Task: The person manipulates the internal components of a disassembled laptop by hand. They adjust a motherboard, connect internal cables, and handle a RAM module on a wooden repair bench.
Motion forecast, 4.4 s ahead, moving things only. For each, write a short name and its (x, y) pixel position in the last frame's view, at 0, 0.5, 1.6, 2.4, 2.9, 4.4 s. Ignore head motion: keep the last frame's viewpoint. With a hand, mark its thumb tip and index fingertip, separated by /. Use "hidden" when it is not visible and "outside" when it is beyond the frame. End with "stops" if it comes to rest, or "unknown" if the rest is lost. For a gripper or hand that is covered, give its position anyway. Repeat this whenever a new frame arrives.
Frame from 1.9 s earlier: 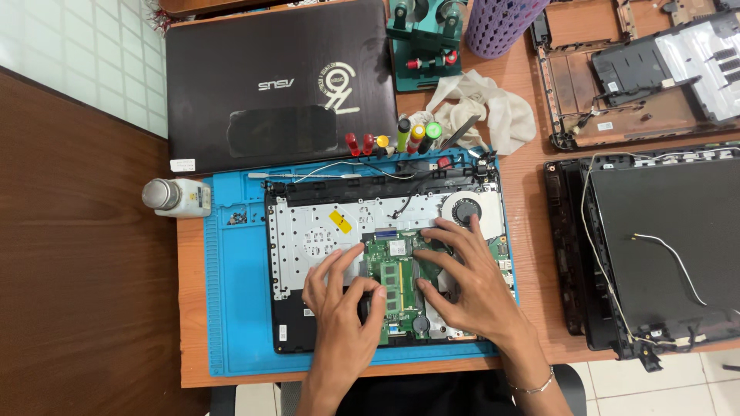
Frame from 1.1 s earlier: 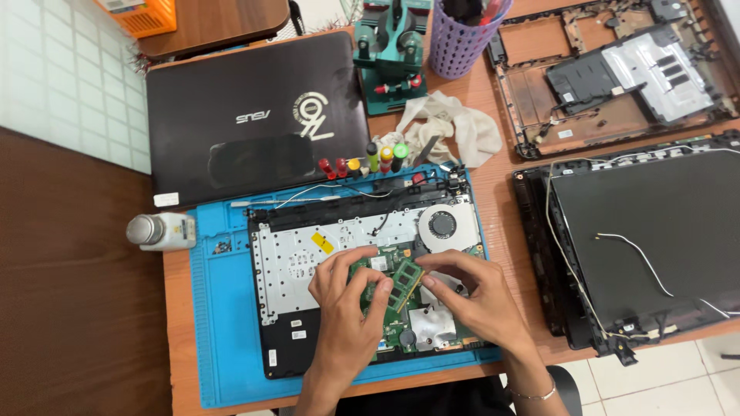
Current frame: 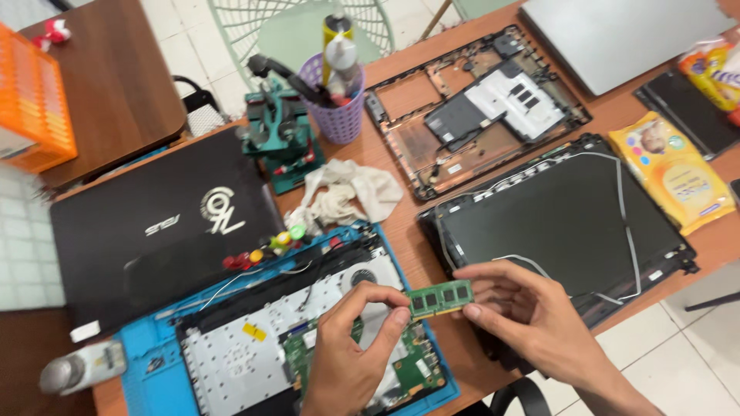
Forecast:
green RAM module: (439, 298) (457, 179) (452, 149) (448, 159) stops
left hand: (401, 311)/(399, 305) (429, 193)/(432, 184) (431, 159)/(428, 153) (365, 244)/(367, 236) (278, 337)/(281, 332) (265, 297)/(264, 289)
right hand: (471, 308)/(459, 279) (487, 176)/(470, 156) (478, 138)/(467, 131) (456, 239)/(439, 206) (421, 337)/(416, 288) (362, 254)/(353, 239)

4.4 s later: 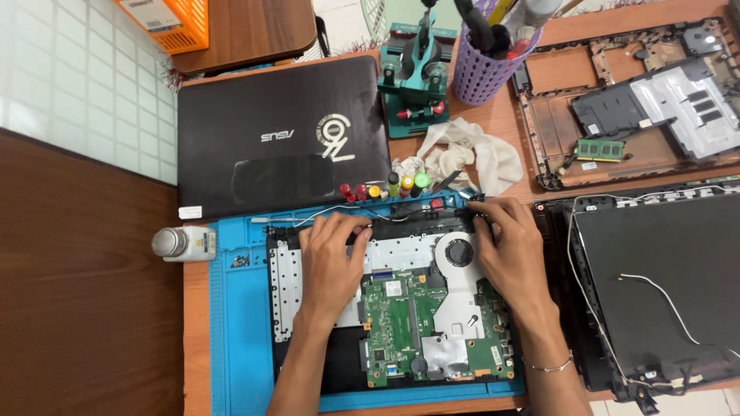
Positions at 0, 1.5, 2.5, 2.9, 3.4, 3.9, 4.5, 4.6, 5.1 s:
left hand: (370, 233)/(369, 225) (363, 284)/(369, 274) stops
right hand: (477, 221)/(473, 203) (411, 289)/(396, 272) (411, 288)/(396, 271) (411, 288)/(400, 277) (411, 289)/(400, 277) (412, 288)/(399, 274) (413, 288)/(399, 274) (414, 287)/(400, 274) (419, 291)/(399, 273)

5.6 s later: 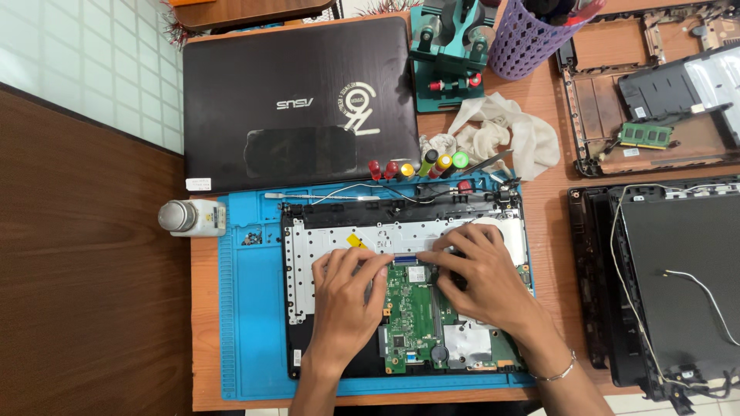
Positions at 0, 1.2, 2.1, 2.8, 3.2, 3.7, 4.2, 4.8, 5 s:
left hand: (384, 272)/(390, 257) (383, 277)/(389, 264) (401, 285)/(399, 277) (402, 287)/(405, 276) (382, 259)/(380, 254) (355, 243)/(353, 237) (421, 179)/(432, 134) (440, 175)/(432, 157) (442, 173)/(430, 160)
right hand: (444, 276)/(422, 256) (446, 276)/(423, 257) (441, 288)/(437, 266) (431, 288)/(433, 268) (435, 284)/(436, 267) (440, 277)/(441, 262) (454, 262)/(453, 245) stops

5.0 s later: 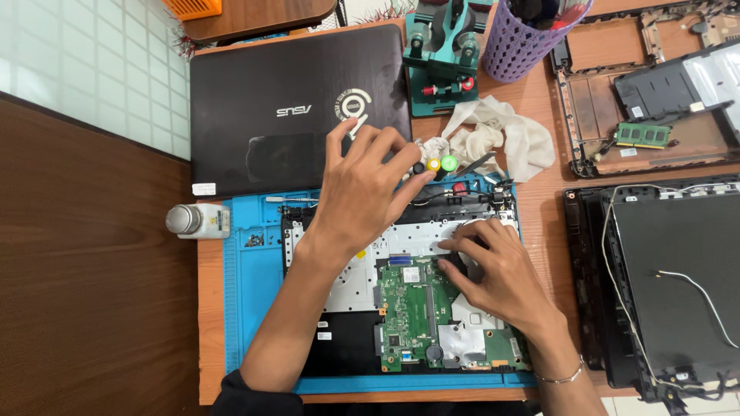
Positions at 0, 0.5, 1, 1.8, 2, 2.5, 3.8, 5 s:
left hand: (429, 175)/(416, 162) (422, 175)/(421, 141) (419, 245)/(421, 238) (435, 268)/(453, 251) (439, 268)/(455, 251) (444, 267)/(458, 252) (449, 276)/(453, 250) (300, 264)/(286, 238)
right hand: (443, 265)/(444, 247) (509, 236)/(499, 211) (510, 260)/(521, 220) (537, 262)/(521, 236) (545, 267)/(522, 238) (548, 269)/(526, 236) (530, 258)/(523, 230) (529, 250)/(527, 229)

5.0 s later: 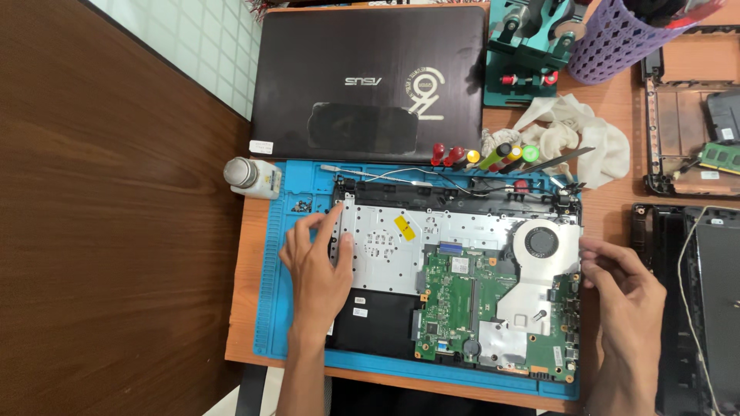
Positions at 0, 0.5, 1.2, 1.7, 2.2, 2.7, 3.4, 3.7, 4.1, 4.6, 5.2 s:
left hand: (350, 238)/(339, 210) (339, 234)/(348, 205) (415, 360)/(403, 314) (425, 349)/(411, 325) (425, 346)/(410, 330) (428, 333)/(419, 327) (424, 324)/(416, 324) stops
right hand: (587, 265)/(588, 243) (586, 264)/(586, 242) (553, 321)/(578, 277) (614, 356)/(612, 305) (616, 358)/(618, 305) (597, 347)/(611, 303) (577, 330)/(603, 294) stops

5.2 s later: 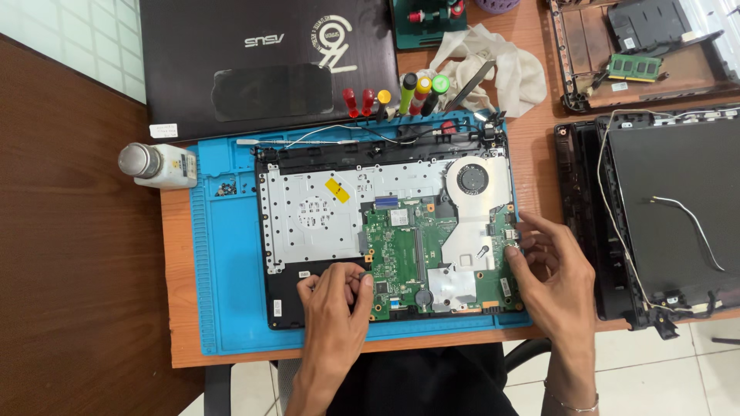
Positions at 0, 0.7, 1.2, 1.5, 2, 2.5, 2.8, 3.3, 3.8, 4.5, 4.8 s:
open laptop keyboard chassis: (387, 230) (387, 230) (387, 230) (387, 230) (388, 231) (393, 232) (394, 238) (398, 243) (397, 249) (395, 246) (391, 254)
green motherboard with cooling fan: (438, 254) (436, 254) (439, 256) (440, 254) (441, 254) (448, 257) (451, 260) (459, 265) (457, 269) (452, 267) (447, 279)
left hand: (370, 278)/(362, 283) (370, 278)/(363, 278) (366, 283)/(357, 275) (268, 283)/(247, 268) (277, 282)/(261, 281) (269, 280)/(262, 284) (261, 288)/(260, 284) (264, 304)/(265, 299) (269, 304)/(272, 307) (261, 301)/(267, 303) (251, 299)/(256, 298)
right hand: (507, 251)/(523, 215) (508, 250)/(522, 214) (509, 250)/(527, 214) (508, 248)/(531, 214) (507, 250)/(532, 217) (522, 239)/(526, 214) (536, 238)/(528, 224) (549, 238)/(532, 223) (543, 243)/(528, 230) (547, 242)/(531, 229) (534, 258)/(523, 245)

